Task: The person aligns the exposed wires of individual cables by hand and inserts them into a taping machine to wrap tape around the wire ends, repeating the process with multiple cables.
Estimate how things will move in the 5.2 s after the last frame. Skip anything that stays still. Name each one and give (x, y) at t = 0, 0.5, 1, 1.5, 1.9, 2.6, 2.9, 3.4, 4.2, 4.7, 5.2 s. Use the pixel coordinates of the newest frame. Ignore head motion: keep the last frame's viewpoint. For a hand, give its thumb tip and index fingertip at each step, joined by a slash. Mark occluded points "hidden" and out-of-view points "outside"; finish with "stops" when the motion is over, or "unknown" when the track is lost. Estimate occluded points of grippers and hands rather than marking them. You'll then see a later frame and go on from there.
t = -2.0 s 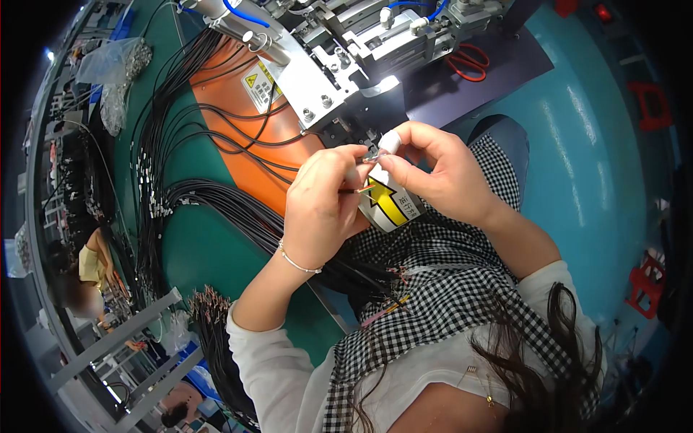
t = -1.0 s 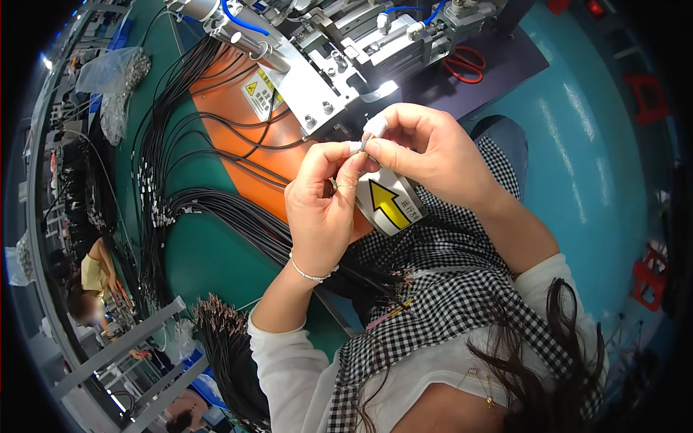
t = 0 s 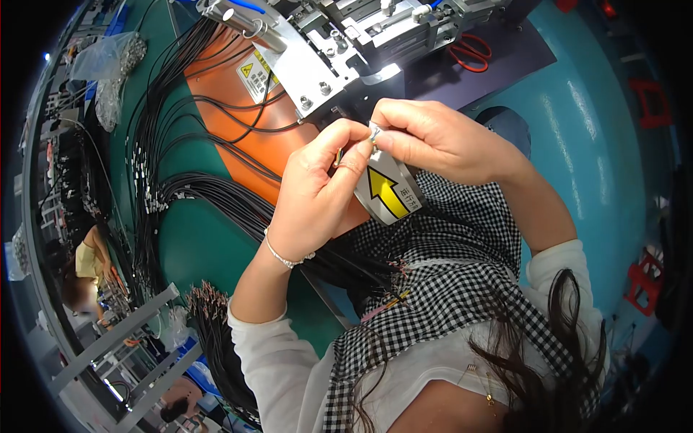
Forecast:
black cable with exposed wires: (236, 148) (233, 147) (234, 147) (232, 144) (233, 145) (233, 145) (234, 143) (229, 137) (219, 134) stops
black cable with exposed wires: (236, 156) (233, 154) (235, 154) (234, 152) (235, 151) (235, 151) (236, 152) (232, 152) (225, 143) (224, 149) (220, 148)
left hand: (368, 146)/(371, 140) (335, 165)/(350, 131) (337, 169)/(362, 133) (332, 166)/(363, 130) (335, 166)/(362, 131) (334, 165)/(363, 131) (335, 161)/(366, 128) (321, 180)/(331, 157) (366, 151)/(364, 141) (362, 145)/(362, 133) (343, 141)/(345, 132)
right hand: (379, 140)/(388, 143) (380, 116)/(382, 113) (378, 119)/(386, 117) (374, 119)/(381, 129) (377, 113)/(383, 118) (379, 115)/(386, 120) (378, 113)/(387, 120) (373, 115)/(384, 128) (389, 139)/(380, 130) (376, 136)/(372, 130) (365, 133)/(365, 128)

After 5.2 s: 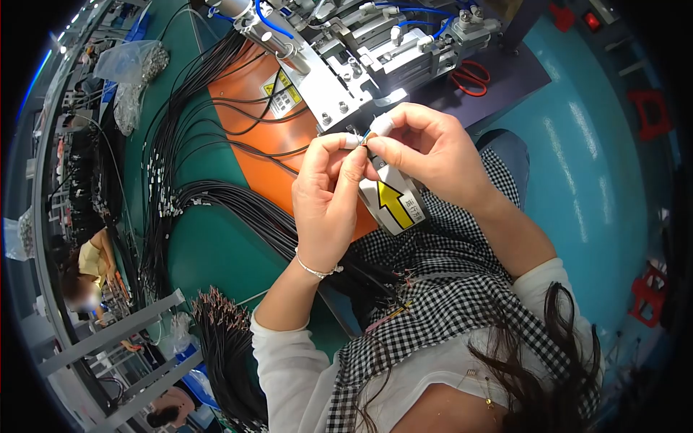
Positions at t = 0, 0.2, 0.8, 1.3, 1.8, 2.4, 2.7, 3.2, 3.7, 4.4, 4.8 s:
black cable with exposed wires: (251, 150) (252, 151) (252, 154) (253, 153) (247, 154) (250, 159) (251, 161) (250, 158) (251, 156) (227, 121) (227, 121)
left hand: (358, 151)/(359, 145) (362, 153)/(362, 148) (362, 150)/(363, 145) (372, 155)/(373, 151) (346, 166)/(354, 146) (344, 178)/(376, 145) (346, 179)/(377, 146) (346, 175)/(371, 146) (336, 182)/(351, 159) (206, 181)/(206, 167) (207, 189)/(213, 178)
right hand: (377, 145)/(377, 141) (375, 148)/(375, 144) (377, 138)/(381, 132) (382, 149)/(388, 150) (388, 135)/(389, 131) (391, 138)/(391, 133) (387, 136)/(392, 139) (391, 135)/(399, 139) (384, 133)/(391, 139) (424, 226)/(396, 249) (287, 207)/(270, 218)

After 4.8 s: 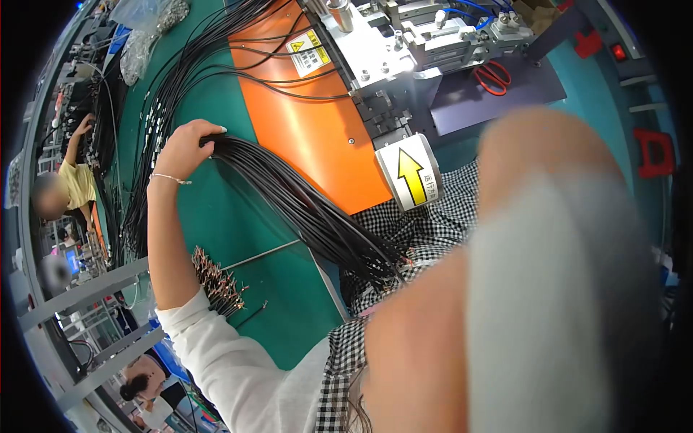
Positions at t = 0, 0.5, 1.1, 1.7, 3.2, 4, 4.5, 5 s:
small bunch of black cables: (284, 179) (248, 166) (232, 147) (264, 113) (282, 102) (295, 107) (283, 114) (282, 114)
left hand: (211, 140)/(218, 130) (190, 149)/(188, 133) (167, 126)/(169, 109) (216, 140)/(198, 139) (400, 151)/(392, 143) (407, 126)/(400, 126) (398, 125)/(402, 128) (389, 107)/(402, 115)
right hand: (359, 124)/(334, 134) (205, 140)/(207, 138) (217, 191)/(221, 203) (413, 175)/(393, 174) (427, 153)/(423, 149) (427, 119)/(419, 115) (410, 120)/(407, 117) (421, 96)/(416, 95)

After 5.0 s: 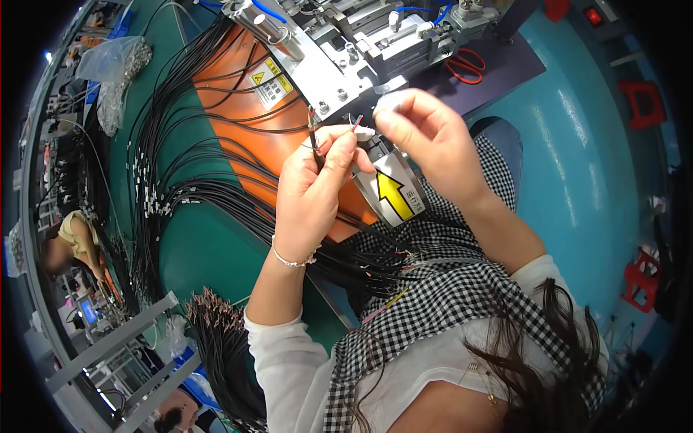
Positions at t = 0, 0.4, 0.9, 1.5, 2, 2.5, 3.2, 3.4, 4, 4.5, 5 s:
small bunch of black cables: (247, 169) (248, 172) (249, 170) (250, 170) (248, 171) (249, 171) (252, 169) (250, 170) (255, 157) stops
black cable with exposed wires: (240, 146) (241, 148) (242, 144) (243, 143) (241, 143) (242, 141) (245, 134) (243, 137) (249, 133) stops
left hand: (352, 138)/(367, 142) (360, 152)/(368, 143) (354, 147)/(353, 137) (351, 140)/(357, 138) (352, 143)/(360, 137) (358, 150)/(358, 146) (367, 156)/(373, 156) (370, 154)/(376, 144) (342, 173)/(365, 138) (341, 174)/(370, 137) (345, 171)/(376, 133)
right hand: (384, 117)/(378, 116) (371, 134)/(365, 137) (370, 136)/(366, 131) (366, 137)/(361, 129) (367, 133)/(365, 133) (370, 135)/(371, 139) (379, 149)/(382, 150) (385, 147)/(387, 147) (391, 126)/(387, 120) (387, 126)/(391, 128) (384, 125)/(391, 133)

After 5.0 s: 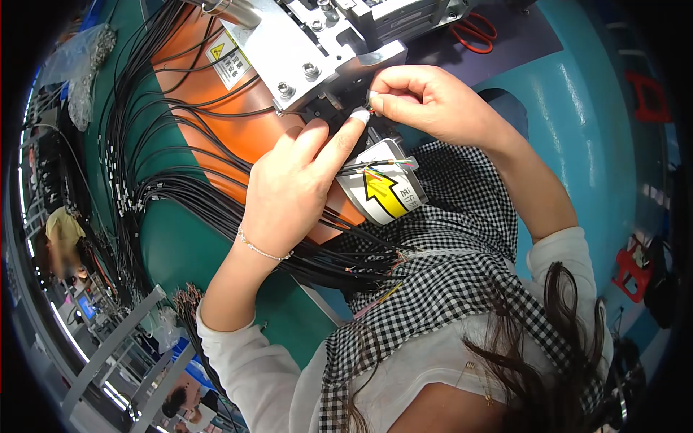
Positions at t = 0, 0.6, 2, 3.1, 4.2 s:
small bunch of black cables: (212, 156) (210, 156) (206, 180) (204, 183) (197, 192)
black cable with exposed wires: (206, 128) (202, 123) (192, 103) stops
black cable with exposed wires: hidden hidden (202, 158) (197, 142) (194, 150)
left hand: (324, 163)/(361, 116) (312, 168)/(335, 133) (364, 140)/(361, 139) (336, 147)/(327, 133) (330, 140)/(337, 129)
right hand: (373, 105)/(381, 114) (368, 102)/(371, 109) (391, 139)/(389, 127) (354, 128)/(350, 129) (352, 125)/(351, 124)

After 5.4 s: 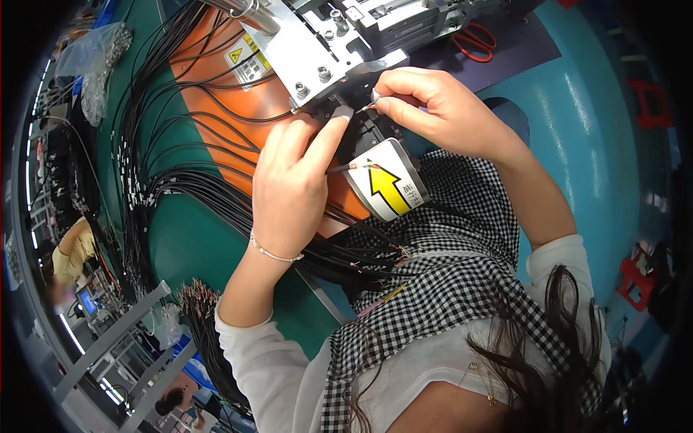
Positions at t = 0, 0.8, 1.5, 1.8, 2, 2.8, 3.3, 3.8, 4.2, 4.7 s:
small bunch of black cables: (221, 162) (229, 161) (227, 160) (223, 162) (221, 163) (240, 153) hidden hidden hidden (192, 177)
black cable with exposed wires: (223, 148) (229, 148) (228, 149) (223, 147) (222, 148) (248, 142) (393, 171) (391, 156) (267, 79) (189, 152)
left hand: (324, 149)/(338, 115) (323, 161)/(365, 122) (334, 157)/(365, 117) (319, 169)/(339, 136) (313, 171)/(327, 141) (363, 181)/(373, 158) (369, 189)/(371, 157) (369, 174)/(375, 151) (368, 141)/(368, 128) (343, 151)/(332, 127)
right hand: (381, 106)/(391, 108) (379, 110)/(391, 117) (377, 104)/(385, 106) (378, 103)/(386, 112) (374, 103)/(377, 114) (411, 158)/(411, 140) (385, 161)/(398, 142) (402, 162)/(412, 149) (403, 85)/(409, 100) (385, 143)/(379, 134)

